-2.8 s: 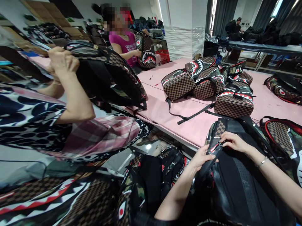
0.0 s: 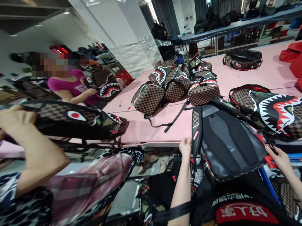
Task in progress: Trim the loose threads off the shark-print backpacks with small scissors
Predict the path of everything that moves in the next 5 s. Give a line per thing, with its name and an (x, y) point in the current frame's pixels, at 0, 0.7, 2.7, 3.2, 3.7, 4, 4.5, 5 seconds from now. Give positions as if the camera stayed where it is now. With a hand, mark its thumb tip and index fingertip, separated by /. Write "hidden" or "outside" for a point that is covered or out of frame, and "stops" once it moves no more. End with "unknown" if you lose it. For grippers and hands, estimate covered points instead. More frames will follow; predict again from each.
shark-print backpack with black padded back: (226, 143) (225, 143) (213, 143) (214, 143) (213, 143) (214, 143) stops
small thread scissors with red ribbon: hidden (265, 144) (252, 138) (247, 159) (240, 163) (238, 163) (230, 134) (250, 138)
left hand: (191, 137)/(190, 139) (202, 137)/(201, 138) (190, 145)/(190, 142) (223, 140)/(221, 136) (223, 144)/(223, 148) (215, 139)/(213, 142) (218, 139)/(216, 141) (210, 154)/(214, 167)

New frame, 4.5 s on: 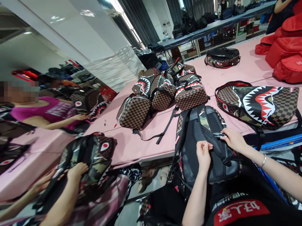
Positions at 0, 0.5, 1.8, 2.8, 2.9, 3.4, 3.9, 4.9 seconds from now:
small thread scissors with red ribbon: (220, 135) (238, 136) (230, 149) (229, 144) (232, 142) (230, 153) (233, 157) (224, 147)
left hand: (207, 143)/(207, 145) (198, 163)/(207, 174) (219, 152)/(220, 157) (214, 148)/(217, 154) (209, 146)/(215, 154) (220, 141)/(220, 148) (213, 142)/(214, 145) (215, 144)/(215, 146)
right hand: (222, 137)/(222, 135) (236, 138)/(234, 136) (232, 149)/(233, 148) (231, 143)/(231, 144) (235, 144)/(231, 142) (233, 155)/(233, 156) (230, 159)/(228, 149) (230, 147)/(227, 145)

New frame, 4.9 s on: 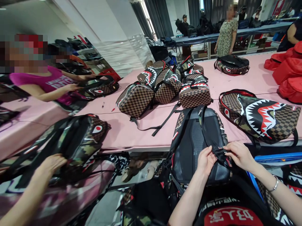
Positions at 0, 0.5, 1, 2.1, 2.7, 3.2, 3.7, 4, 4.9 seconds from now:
small thread scissors with red ribbon: (222, 151) (224, 151) (235, 172) (232, 161) (219, 160) (216, 157) (223, 152) (225, 158) (216, 154)
left hand: (213, 147)/(212, 149) (213, 146)/(213, 149) (218, 151)/(216, 151) (159, 166)/(164, 161) (205, 157)/(208, 157) (210, 160)/(213, 160) (208, 161)/(213, 168) (216, 164)/(217, 162) (209, 160)/(210, 159)
right hand: (228, 153)/(225, 150) (228, 153)/(226, 151) (231, 171)/(229, 173) (225, 162)/(228, 166) (220, 163)/(218, 158) (219, 158)/(217, 159) (220, 157)/(219, 148) (216, 151)/(221, 157) (222, 156)/(219, 153)

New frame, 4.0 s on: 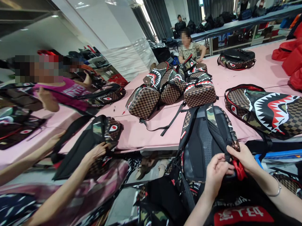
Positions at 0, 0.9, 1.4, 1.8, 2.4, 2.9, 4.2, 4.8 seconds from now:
shark-print backpack with black padded back: (208, 143) (208, 142) (208, 142) (208, 141) (210, 144) (211, 144) (205, 151) (207, 146)
small thread scissors with red ribbon: (235, 154) (226, 151) (226, 152) (239, 147) (241, 148) (240, 151) hidden (226, 139)
left hand: (227, 161)/(227, 159) (218, 157)/(219, 155) (220, 157)/(221, 155) (205, 159)/(210, 161) (231, 148)/(227, 158) (218, 144)/(216, 145) (225, 148)/(219, 144) (230, 154)/(225, 151)
right hand: (225, 148)/(230, 153) (232, 152)/(228, 149) (232, 153)/(229, 150) (239, 148)/(236, 146) (236, 150)/(233, 149) (234, 152)/(233, 151) unknown

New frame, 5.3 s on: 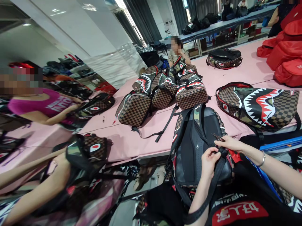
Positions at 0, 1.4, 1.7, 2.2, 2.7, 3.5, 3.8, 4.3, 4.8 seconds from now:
small thread scissors with red ribbon: (218, 138) (238, 147) (232, 155) (234, 154) (236, 150) (231, 156) (234, 155) (231, 152) (228, 147)
left hand: (221, 154)/(218, 151) (222, 156)/(221, 151) (222, 156)/(221, 151) (224, 156)/(223, 152) (225, 156)/(224, 153) (223, 154)/(223, 152) (222, 154)/(222, 152) (226, 156)/(225, 158) (220, 157)/(221, 152)
right hand: (214, 145)/(221, 148) (234, 148)/(232, 146) (231, 159)/(231, 157) (233, 156)/(232, 157) (235, 153)/(234, 154) (235, 161)/(231, 155) (236, 158)/(234, 154) (225, 152)/(225, 155) (227, 149)/(226, 148)

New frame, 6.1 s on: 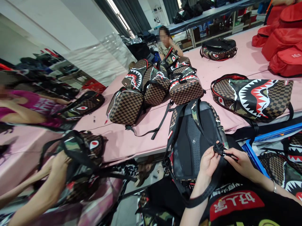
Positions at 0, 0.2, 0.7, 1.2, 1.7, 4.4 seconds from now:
small thread scissors with red ribbon: (227, 155) (228, 153) (227, 153) (230, 149) (223, 147) (240, 142)
right hand: (227, 157)/(224, 154) (227, 156)/(224, 154) (227, 156)/(225, 154) (229, 152)/(227, 151) (221, 146)/(218, 145) (241, 139)/(236, 140)

